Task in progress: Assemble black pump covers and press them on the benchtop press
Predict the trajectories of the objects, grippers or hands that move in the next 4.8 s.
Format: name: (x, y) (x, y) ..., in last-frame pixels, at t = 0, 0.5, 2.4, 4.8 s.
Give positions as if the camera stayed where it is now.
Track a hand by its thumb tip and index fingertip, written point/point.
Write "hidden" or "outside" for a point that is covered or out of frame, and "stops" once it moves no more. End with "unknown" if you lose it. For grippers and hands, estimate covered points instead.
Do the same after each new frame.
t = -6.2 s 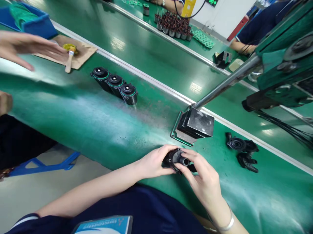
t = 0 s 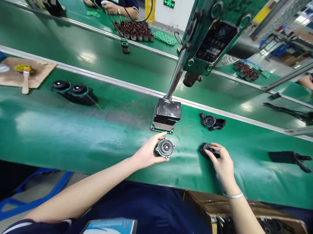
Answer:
black pump body with green seal: (164, 148) (159, 151) (176, 106) (182, 157)
black pump cover: (208, 150) (169, 148) (181, 97) (190, 154)
left hand: (168, 161)/(166, 133) (167, 160)/(164, 139) (180, 113)/(178, 91) (185, 163)/(191, 148)
right hand: (206, 152)/(211, 150) (167, 150)/(171, 145) unknown

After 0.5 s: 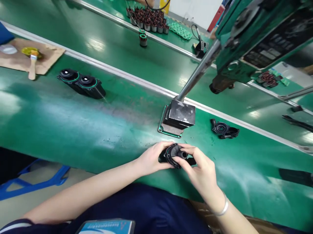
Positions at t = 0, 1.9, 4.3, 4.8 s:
black pump body with green seal: (166, 155) (199, 114) (191, 166) (248, 173)
black pump cover: (178, 155) (202, 102) (198, 162) (257, 172)
left hand: (174, 167)/(174, 145) (197, 120)/(198, 95) (193, 172)/(202, 158) (173, 148)/(179, 122)

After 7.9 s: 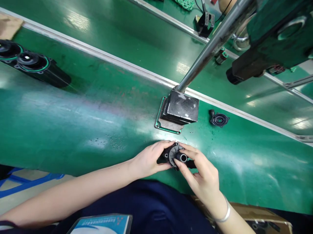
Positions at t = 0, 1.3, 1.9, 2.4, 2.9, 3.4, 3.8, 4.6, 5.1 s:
black pump body with green seal: (165, 155) (203, 110) (206, 108) (207, 110) (207, 109) (203, 173) (191, 184) (272, 183) outside
black pump cover: (179, 156) (220, 96) (223, 93) (225, 97) (229, 98) (219, 165) (199, 171) outside hidden
black pump body with green seal: (42, 68) (42, 68) (42, 68) (42, 68) (42, 68) (42, 68) (42, 68) (62, 80) (164, 146)
black pump cover: (219, 119) (219, 119) (219, 119) (219, 119) (219, 119) (219, 119) (219, 119) (219, 119) (218, 132)
left hand: (172, 164)/(175, 143) (206, 115)/(207, 84) (203, 114)/(207, 81) (203, 114)/(204, 81) (203, 117)/(202, 86) (193, 160)/(197, 132) (183, 175)/(195, 153) (121, 83)/(130, 47) (172, 168)/(181, 140)

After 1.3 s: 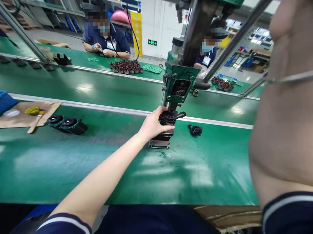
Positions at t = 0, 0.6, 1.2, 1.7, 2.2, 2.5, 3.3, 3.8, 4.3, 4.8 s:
black pump body with green seal: (166, 125) (168, 125) (170, 126) (170, 124) (166, 155) (174, 177) (232, 161) (260, 153) hidden hidden
black pump cover: (171, 116) (171, 115) (173, 116) (173, 117) (176, 148) (185, 169) (281, 150) hidden hidden hidden
black pump body with green seal: (74, 125) (74, 125) (74, 125) (74, 125) (74, 125) (74, 125) (87, 130) (161, 164) (166, 166) (163, 170)
black pump cover: (196, 131) (196, 131) (196, 131) (196, 131) (196, 131) (196, 131) (196, 131) (198, 139) (186, 154) (169, 163)
left hand: (173, 128)/(167, 112) (173, 128)/(167, 111) (174, 128)/(166, 111) (173, 129)/(166, 113) (174, 159)/(170, 138) (181, 185)/(185, 160) (123, 122)/(126, 107) (166, 175)/(167, 149) (168, 177)/(164, 152) (168, 176)/(165, 155)

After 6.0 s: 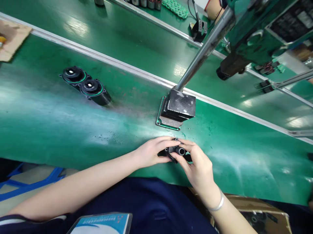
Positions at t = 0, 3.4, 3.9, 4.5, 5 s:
black pump body with green seal: (166, 152) (257, 142) (285, 151) stops
black pump cover: (178, 152) (271, 143) (300, 152) stops
right hand: (176, 155)/(181, 146) (270, 145)/(277, 140) (259, 219)/(269, 222) (242, 207)/(265, 212) outside

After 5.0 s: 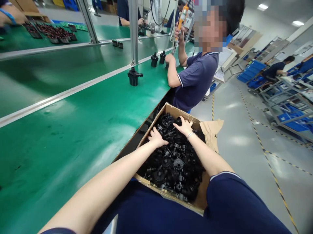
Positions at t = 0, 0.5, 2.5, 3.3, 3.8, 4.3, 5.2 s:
handful of black pump covers: hidden hidden (173, 147) (74, 129) (70, 140) (50, 137) (50, 137)
left hand: (168, 145)/(155, 128) (165, 144)/(159, 133) (174, 161)/(173, 141) (60, 150)/(25, 136) (39, 156)/outside (89, 171)/(68, 141) (159, 194)/(166, 162)
right hand: (174, 123)/(181, 117) (180, 127)/(184, 124) unknown

